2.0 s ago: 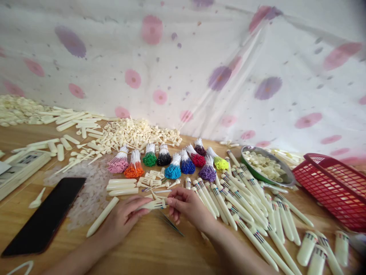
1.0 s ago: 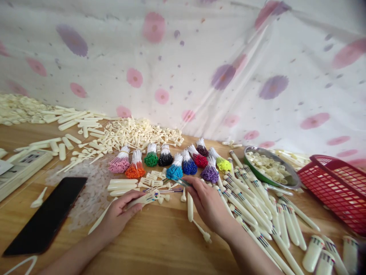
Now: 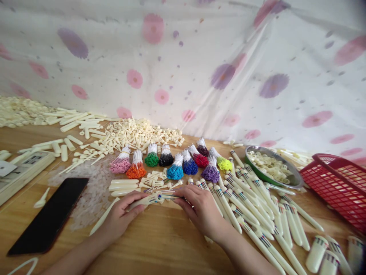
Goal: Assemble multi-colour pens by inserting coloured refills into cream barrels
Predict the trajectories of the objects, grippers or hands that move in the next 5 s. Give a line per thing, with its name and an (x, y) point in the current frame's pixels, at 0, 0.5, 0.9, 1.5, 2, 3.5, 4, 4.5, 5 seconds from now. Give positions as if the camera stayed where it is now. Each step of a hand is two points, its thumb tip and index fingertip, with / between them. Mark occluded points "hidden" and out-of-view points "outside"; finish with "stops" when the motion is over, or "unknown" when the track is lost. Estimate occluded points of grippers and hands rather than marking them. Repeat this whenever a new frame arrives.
cream multi-colour pen barrel: (148, 200) (147, 200) (150, 206) (152, 212) (144, 206) (144, 202) (145, 202) (146, 203) (148, 203)
metal tweezers: (173, 197) (173, 197) (174, 202) (174, 211) (177, 207) (179, 220) stops
red-tipped refill: hidden hidden hidden hidden hidden hidden hidden (205, 157) (180, 201)
left hand: (143, 204)/(148, 196) (143, 204)/(148, 196) (144, 208)/(152, 202) (146, 214)/(155, 207) (143, 210)/(144, 202) (143, 206)/(143, 197) (143, 205)/(144, 198) (143, 205)/(144, 197) (142, 205)/(148, 198)
right hand: (175, 199)/(172, 198) (176, 198)/(173, 198) (177, 202)/(175, 206) (180, 210)/(176, 215) (176, 209)/(179, 209) (198, 157)/(205, 165) (199, 157)/(200, 161) (209, 164)/(211, 169) (195, 204)/(202, 213)

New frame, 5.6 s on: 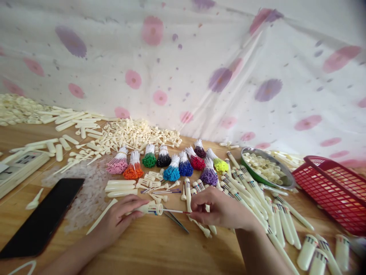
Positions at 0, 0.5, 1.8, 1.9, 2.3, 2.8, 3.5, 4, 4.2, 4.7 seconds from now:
cream multi-colour pen barrel: (149, 209) (150, 212) (149, 206) (147, 204) (150, 209) (141, 200) (143, 204) (145, 206) (145, 206) (148, 210)
metal tweezers: (176, 221) (176, 221) (176, 221) (176, 221) (176, 221) (168, 211) (177, 202) (171, 204) (172, 204) (168, 208)
red-tipped refill: (177, 212) (174, 213) (170, 200) (169, 205) (163, 211) hidden hidden hidden hidden hidden
left hand: (138, 211)/(148, 202) (139, 212)/(150, 204) (140, 208)/(148, 199) (140, 209)/(148, 198) (142, 212)/(151, 202) (137, 203)/(141, 196) (138, 205)/(144, 199) (139, 207)/(147, 200) (140, 208)/(147, 200) (141, 212)/(149, 202)
right hand: (191, 216)/(200, 222) (187, 218)/(197, 222) (179, 200)/(184, 208) (176, 204)/(183, 212) (163, 216)/(169, 213) (168, 218)/(171, 209) (178, 202)/(173, 198) (176, 205)/(171, 204) (177, 204)/(171, 205) (171, 206)/(170, 210)

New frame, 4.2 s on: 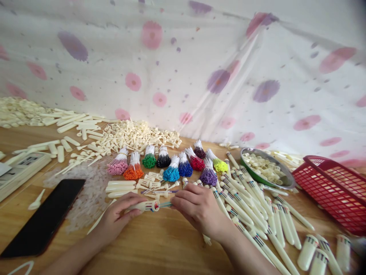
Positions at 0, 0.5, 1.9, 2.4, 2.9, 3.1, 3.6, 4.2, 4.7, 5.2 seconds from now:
cream multi-colour pen barrel: (145, 206) (148, 210) (141, 205) (141, 206) (142, 203) (144, 205) (149, 198) stops
metal tweezers: (170, 204) (167, 208) (173, 212) stops
left hand: (139, 208)/(147, 201) (141, 212)/(149, 202) (139, 207)/(139, 203) (137, 209)/(140, 207) (139, 207)/(142, 202) (145, 208)/(148, 203) (152, 200)/(157, 188) (146, 199)/(150, 188) (147, 201)/(152, 190) (147, 201)/(152, 191)
right hand: (176, 204)/(170, 205) (170, 206)/(170, 210) (166, 208)/(155, 199) (166, 214)/(153, 206) (167, 214)/(156, 201) (167, 211)/(159, 199) (165, 197)/(167, 187) (205, 150)/(205, 153) (183, 159)/(188, 155) (198, 151)/(200, 149)

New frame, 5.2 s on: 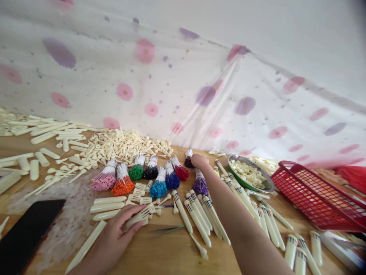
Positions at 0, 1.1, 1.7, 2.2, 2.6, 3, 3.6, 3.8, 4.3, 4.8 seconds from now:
cream multi-colour pen barrel: (140, 216) (139, 216) (142, 216) (146, 220) (147, 222) (149, 224) (147, 223) (149, 226) (147, 224) (146, 221)
brown-tipped refill: hidden (190, 164) (176, 206) (172, 214) (169, 216) (169, 219) (165, 215) hidden hidden hidden
left hand: (140, 219)/(145, 207) (141, 219)/(145, 207) (142, 220)/(148, 207) (144, 225)/(152, 212) (144, 227)/(153, 213) (146, 228)/(155, 214) (145, 229)/(152, 214) (145, 233)/(155, 216) (144, 229)/(153, 216) (146, 225)/(153, 211)
right hand: (190, 160)/(192, 158) (192, 167)/(193, 168) (187, 202)/(188, 209) (183, 209)/(185, 217) (181, 212)/(181, 220) (179, 215)/(179, 224) (172, 220)/(167, 218) (173, 218)/(166, 219) (195, 235)/(191, 232) (197, 228)/(194, 230)

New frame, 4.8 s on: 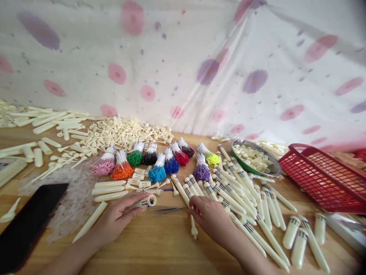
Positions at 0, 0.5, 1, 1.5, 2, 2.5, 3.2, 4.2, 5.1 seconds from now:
cream multi-colour pen barrel: (143, 202) (143, 206) (147, 214) (148, 216) (148, 216) (149, 212) (148, 209) (138, 199) (139, 199)
metal tweezers: (171, 209) (167, 193) (167, 206) (166, 209) (167, 209) (166, 209) (168, 205) (168, 217) (168, 217)
left hand: (143, 206)/(150, 194) (141, 210)/(150, 198) (144, 218)/(155, 204) (146, 221)/(158, 208) (146, 222)/(157, 208) (145, 216)/(155, 203) (145, 212)/(154, 200) (141, 202)/(143, 190) (141, 203)/(144, 191)
right hand: (194, 209)/(192, 210) (175, 197)/(173, 198) (173, 206)/(167, 203) (173, 208)/(167, 207) (173, 208)/(168, 208) (170, 206)/(166, 209) (174, 204)/(168, 204) (205, 163)/(206, 169) (204, 176)/(206, 181)

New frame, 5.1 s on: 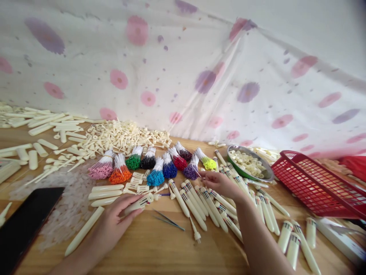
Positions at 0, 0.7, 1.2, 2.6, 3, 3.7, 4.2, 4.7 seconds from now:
cream multi-colour pen barrel: (138, 204) (143, 209) (136, 199) (139, 204) (144, 209) (145, 211) (143, 209) (146, 212)
purple-tipped refill: (197, 173) (170, 208) (170, 202) (168, 205) (169, 209) (170, 211) (165, 211) (163, 213)
left hand: (140, 208)/(144, 196) (141, 211)/(148, 201) (135, 202)/(139, 192) (134, 204)/(144, 196) (138, 208)/(149, 200) (139, 210)/(150, 203) (137, 208)/(149, 201) (142, 212)/(153, 205)
right hand: (202, 180)/(204, 186) (185, 209)/(196, 214) (189, 202)/(199, 207) (187, 204)/(198, 209) (180, 208)/(190, 213) (176, 210)/(183, 217) (171, 208)/(179, 215) (162, 205)/(168, 220)

